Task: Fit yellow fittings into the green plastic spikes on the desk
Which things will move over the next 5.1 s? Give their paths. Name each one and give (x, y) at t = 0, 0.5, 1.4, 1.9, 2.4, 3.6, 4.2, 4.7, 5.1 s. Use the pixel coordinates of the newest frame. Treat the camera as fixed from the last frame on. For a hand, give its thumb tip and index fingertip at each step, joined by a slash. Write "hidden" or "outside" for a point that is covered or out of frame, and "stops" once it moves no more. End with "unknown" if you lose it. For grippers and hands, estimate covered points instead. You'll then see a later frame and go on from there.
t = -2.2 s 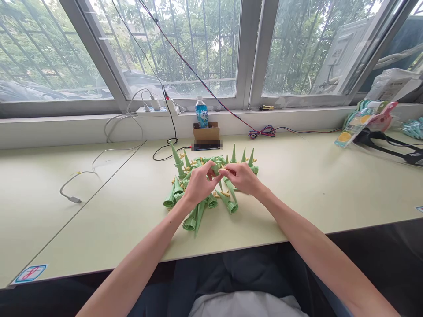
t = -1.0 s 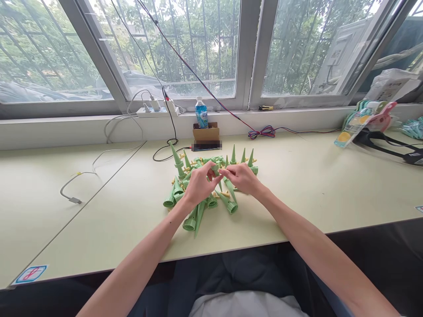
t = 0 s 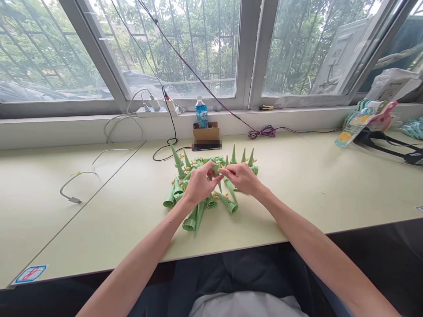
left hand: (225, 176)/(219, 170) (224, 175)/(219, 172) (224, 175)/(218, 171) (224, 176)/(219, 171) (224, 176)/(220, 170) (211, 159)/(213, 166) stops
right hand: (219, 169)/(236, 179) (220, 171)/(234, 180) (220, 171)/(230, 180) (221, 171)/(234, 179) (220, 170)/(235, 178) (218, 176)/(229, 181) (218, 175)/(229, 181) (220, 171)/(222, 173) (223, 164)/(224, 162)

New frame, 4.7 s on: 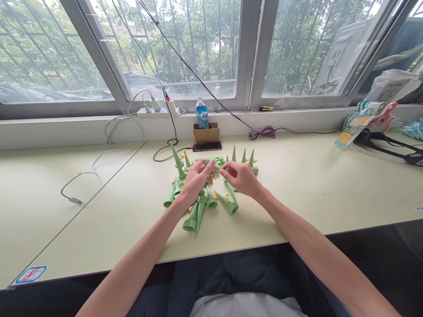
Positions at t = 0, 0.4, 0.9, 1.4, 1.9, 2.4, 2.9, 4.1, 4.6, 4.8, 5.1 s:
green plastic spike: (215, 166) (217, 164) (219, 161) (221, 160) (227, 157) (236, 154) (237, 154) (231, 155) (229, 154) stops
small yellow fitting: (217, 172) (215, 168) (215, 164) (217, 164) (223, 162) (228, 156) hidden (224, 160) hidden hidden hidden
left hand: (216, 161)/(214, 167) (213, 159)/(213, 165) (213, 162)/(212, 166) (210, 161)/(208, 166) (211, 161)/(214, 162) (213, 161)/(215, 164) (228, 178)/(227, 170) (230, 181)/(231, 163) (230, 178)/(230, 163) stops
right hand: (220, 171)/(223, 174) (224, 165)/(225, 163) (231, 157)/(228, 159) (232, 156)/(229, 158) (238, 150)/(234, 154) (244, 149)/(240, 154) (241, 150)/(238, 156) (235, 154)/(232, 151) (233, 156)/(230, 147) stops

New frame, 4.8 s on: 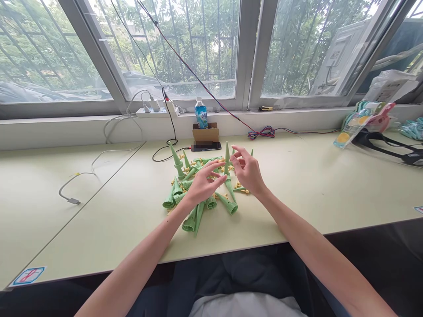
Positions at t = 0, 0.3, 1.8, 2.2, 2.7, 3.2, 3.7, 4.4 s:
green plastic spike: (230, 188) (230, 188) (230, 188) (230, 188) (230, 189) (231, 188) (230, 185) (224, 179)
left hand: (228, 176)/(229, 164) (227, 176)/(228, 165) (226, 175)/(225, 173) (223, 173)/(224, 178) (223, 174)/(223, 179) (223, 174)/(224, 180) (223, 176)/(223, 181) (221, 186)/(227, 182)
right hand: (232, 156)/(229, 147) (231, 158)/(228, 150) (232, 163)/(230, 164) (225, 176)/(232, 180) (224, 183)/(232, 184) stops

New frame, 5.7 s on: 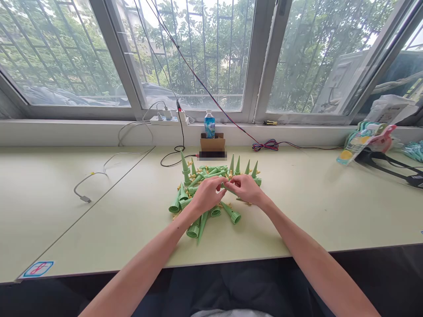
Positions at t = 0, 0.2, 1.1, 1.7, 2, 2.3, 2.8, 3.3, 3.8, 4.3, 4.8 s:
green plastic spike: (225, 184) (225, 183) (224, 179) stops
small yellow fitting: hidden hidden (242, 194) hidden hidden hidden (235, 188) (235, 189) (234, 191) (230, 188) (228, 187)
left hand: (224, 190)/(228, 186) (224, 188)/(227, 185) (225, 183)/(225, 180) (228, 181)/(223, 185) (227, 178)/(221, 186) (227, 177)/(222, 185) (226, 177)/(221, 185) (226, 178)/(222, 185) (227, 178)/(223, 185) (223, 178)/(220, 184) (222, 181)/(218, 187)
right hand: (225, 183)/(232, 191) (225, 181)/(235, 191) (238, 174)/(243, 186) (239, 192)/(241, 192) (237, 194)/(239, 194) (237, 195)/(236, 194) (240, 195)/(237, 194) (239, 195)/(237, 193) (241, 195)/(240, 193) (235, 193)/(236, 192) (232, 192)/(234, 190)

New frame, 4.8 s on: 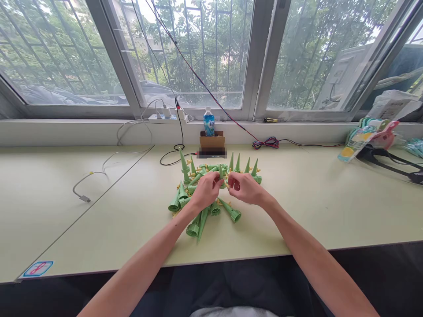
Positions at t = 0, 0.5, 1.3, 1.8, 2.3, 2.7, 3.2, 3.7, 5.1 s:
left hand: (222, 179)/(218, 185) (223, 181)/(219, 187) (223, 183)/(217, 187) (222, 184)/(218, 188) (223, 186)/(219, 189) (223, 186)/(218, 190) (225, 188)/(219, 191) stops
right hand: (232, 190)/(234, 188) (231, 190)/(230, 188) (230, 188)/(229, 189) (230, 190)/(231, 189) (231, 189)/(231, 190) (230, 191)/(230, 191) (231, 195)/(235, 194) (232, 194)/(237, 197) (228, 197)/(239, 195)

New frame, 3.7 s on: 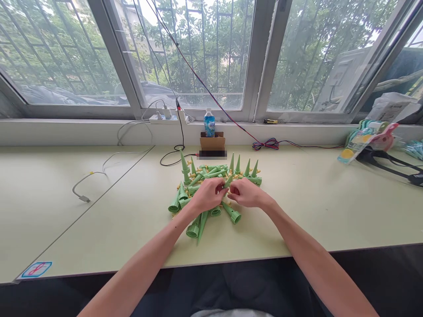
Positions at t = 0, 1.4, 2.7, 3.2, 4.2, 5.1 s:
left hand: (227, 189)/(221, 193) (227, 188)/(220, 192) (226, 187)/(220, 191) (226, 187)/(219, 192) (231, 185)/(219, 192) (225, 176)/(220, 193)

